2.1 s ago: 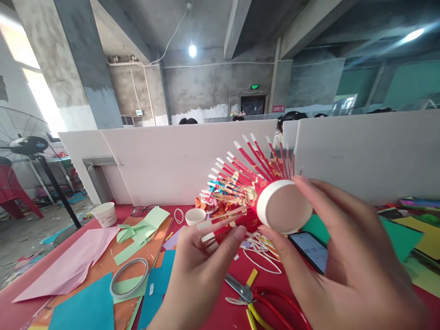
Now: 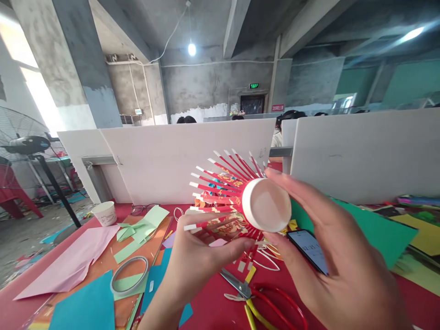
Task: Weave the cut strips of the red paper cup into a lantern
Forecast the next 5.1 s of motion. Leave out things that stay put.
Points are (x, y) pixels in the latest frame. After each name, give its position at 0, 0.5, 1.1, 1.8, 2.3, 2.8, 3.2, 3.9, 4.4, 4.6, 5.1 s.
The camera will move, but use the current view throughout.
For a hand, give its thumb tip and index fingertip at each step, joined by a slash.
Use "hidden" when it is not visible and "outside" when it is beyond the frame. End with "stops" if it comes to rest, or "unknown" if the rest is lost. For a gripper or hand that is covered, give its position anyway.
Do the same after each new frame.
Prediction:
red paper cup cut into strips: (247, 203) (218, 199) (211, 195) (228, 197) (221, 197) (222, 196) (217, 196) (232, 193) (235, 193) (233, 188) (234, 196)
left hand: (257, 236)/(250, 235) (228, 205)/(223, 205) (222, 205)/(214, 206) (238, 212)/(227, 206) (234, 216)/(222, 208) (230, 204)/(223, 200) (222, 205)/(213, 206) (243, 229)/(220, 214) (238, 222)/(216, 207) (235, 220)/(213, 206) (232, 218)/(206, 199)
right hand: (274, 225)/(278, 175) (239, 232)/(226, 229) (235, 233)/(229, 235) (239, 220)/(241, 226) (255, 221)/(251, 221) (241, 228)/(232, 230) (236, 222)/(227, 224) (246, 219)/(255, 218) (240, 227)/(254, 210) (244, 224)/(255, 212) (239, 231)/(252, 220)

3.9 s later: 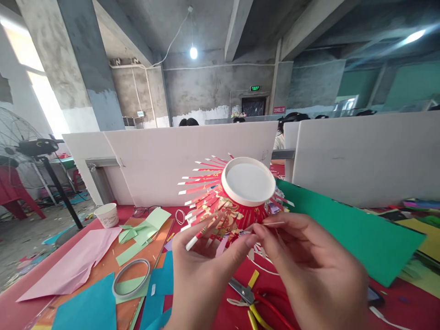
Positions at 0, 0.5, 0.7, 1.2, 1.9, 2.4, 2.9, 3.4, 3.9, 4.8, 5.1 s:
red paper cup cut into strips: (240, 199) (243, 199) (241, 194) (242, 201) (236, 204) (235, 203) (237, 200) (236, 196) (239, 188) (230, 200) (230, 201)
left hand: (251, 235)/(228, 220) (246, 228)/(224, 213) (244, 226)/(221, 212) (240, 223)/(213, 204) (246, 216)/(229, 194) (247, 217)/(226, 191) (245, 225)/(229, 209) (250, 233)/(244, 225) (240, 224)/(242, 221) (244, 227)/(226, 199) (245, 227)/(218, 194)
right hand: (255, 226)/(264, 225) (249, 234)/(263, 217) (253, 231)/(264, 218) (248, 238)/(262, 227) (253, 240)/(251, 245) (254, 240)/(250, 241) (251, 224)/(263, 218) (245, 227)/(245, 227) (243, 231)/(240, 227) (248, 234)/(247, 240) (249, 235)/(248, 238)

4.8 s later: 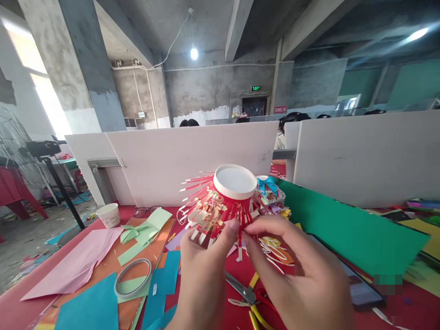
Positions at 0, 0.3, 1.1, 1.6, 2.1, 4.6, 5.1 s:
red paper cup cut into strips: (231, 200) (231, 201) (236, 201) (244, 198) (249, 191) (231, 194) (234, 193)
left hand: (244, 225)/(226, 198) (245, 225)/(219, 194) (251, 225)/(232, 220) (256, 233)/(250, 229) (243, 227)/(240, 226) (231, 210)/(226, 221) (234, 214)/(233, 219)
right hand: (248, 232)/(247, 237) (249, 233)/(248, 235) (258, 229)/(270, 226) (263, 234)/(285, 228) (265, 232)/(264, 229) unknown

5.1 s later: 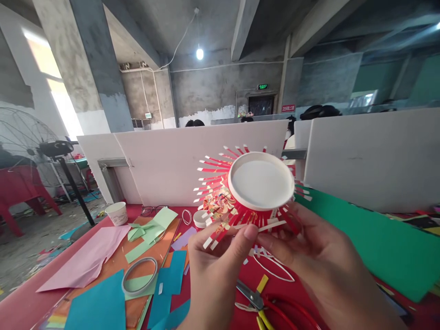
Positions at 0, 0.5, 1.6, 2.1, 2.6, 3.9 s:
red paper cup cut into strips: (253, 196) (246, 191) (247, 199) (233, 196) (276, 223) (274, 220)
left hand: (255, 222)/(255, 228) (244, 226)/(239, 244) (254, 218)/(252, 225) (243, 216)/(234, 233) (265, 250)/(258, 271) (247, 232)/(245, 234)
right hand: (252, 232)/(258, 201) (280, 228)/(273, 200) (256, 232)/(271, 199) (310, 227)/(312, 206) (297, 234)/(311, 177) (290, 235)/(320, 180)

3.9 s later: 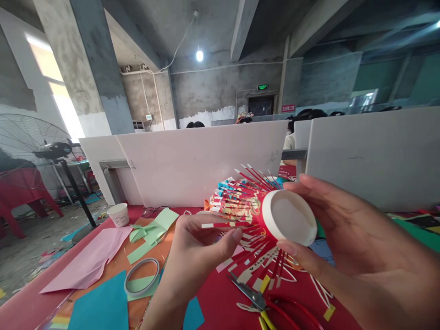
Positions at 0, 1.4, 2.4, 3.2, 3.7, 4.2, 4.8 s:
left hand: (244, 228)/(242, 230) (246, 230)/(245, 225) (247, 232)/(240, 223) (276, 241)/(260, 231) (270, 235)/(256, 244) (253, 225)/(245, 229) (256, 225)/(255, 228)
right hand: (280, 230)/(305, 183) (283, 231)/(306, 181) (287, 229)/(313, 184) (285, 224)/(310, 186) (285, 226)/(311, 187) (287, 225)/(318, 187) (284, 227)/(316, 189)

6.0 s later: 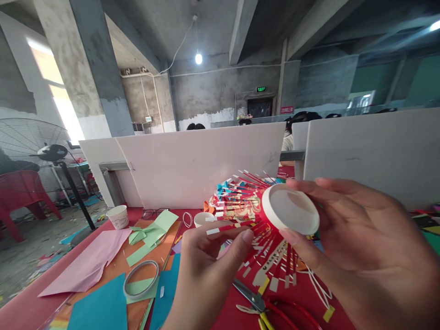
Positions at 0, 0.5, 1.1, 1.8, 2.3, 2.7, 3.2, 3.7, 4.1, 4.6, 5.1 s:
red paper cup cut into strips: (269, 216) (269, 215) (270, 213) (268, 213) (256, 210) (244, 206) (242, 206) (241, 204) (244, 206) (250, 200) (250, 199)
left hand: (252, 230)/(254, 233) (251, 232)/(262, 243) (248, 228)/(256, 232) (253, 238)/(255, 244) (256, 222)/(254, 258) (253, 218)/(261, 244) (253, 216)/(258, 238) (254, 219)/(254, 243) (252, 218)/(253, 254) (260, 224)/(264, 260) (256, 224)/(262, 254)
right hand: (286, 224)/(321, 186) (284, 234)/(324, 198) (287, 227)/(331, 185) (287, 229)/(331, 183) (279, 246)/(274, 231) (275, 247)/(260, 249) (266, 247)/(253, 249) (260, 251)/(249, 248) (268, 252)/(253, 251) (272, 230)/(273, 235) (265, 234)/(262, 237)

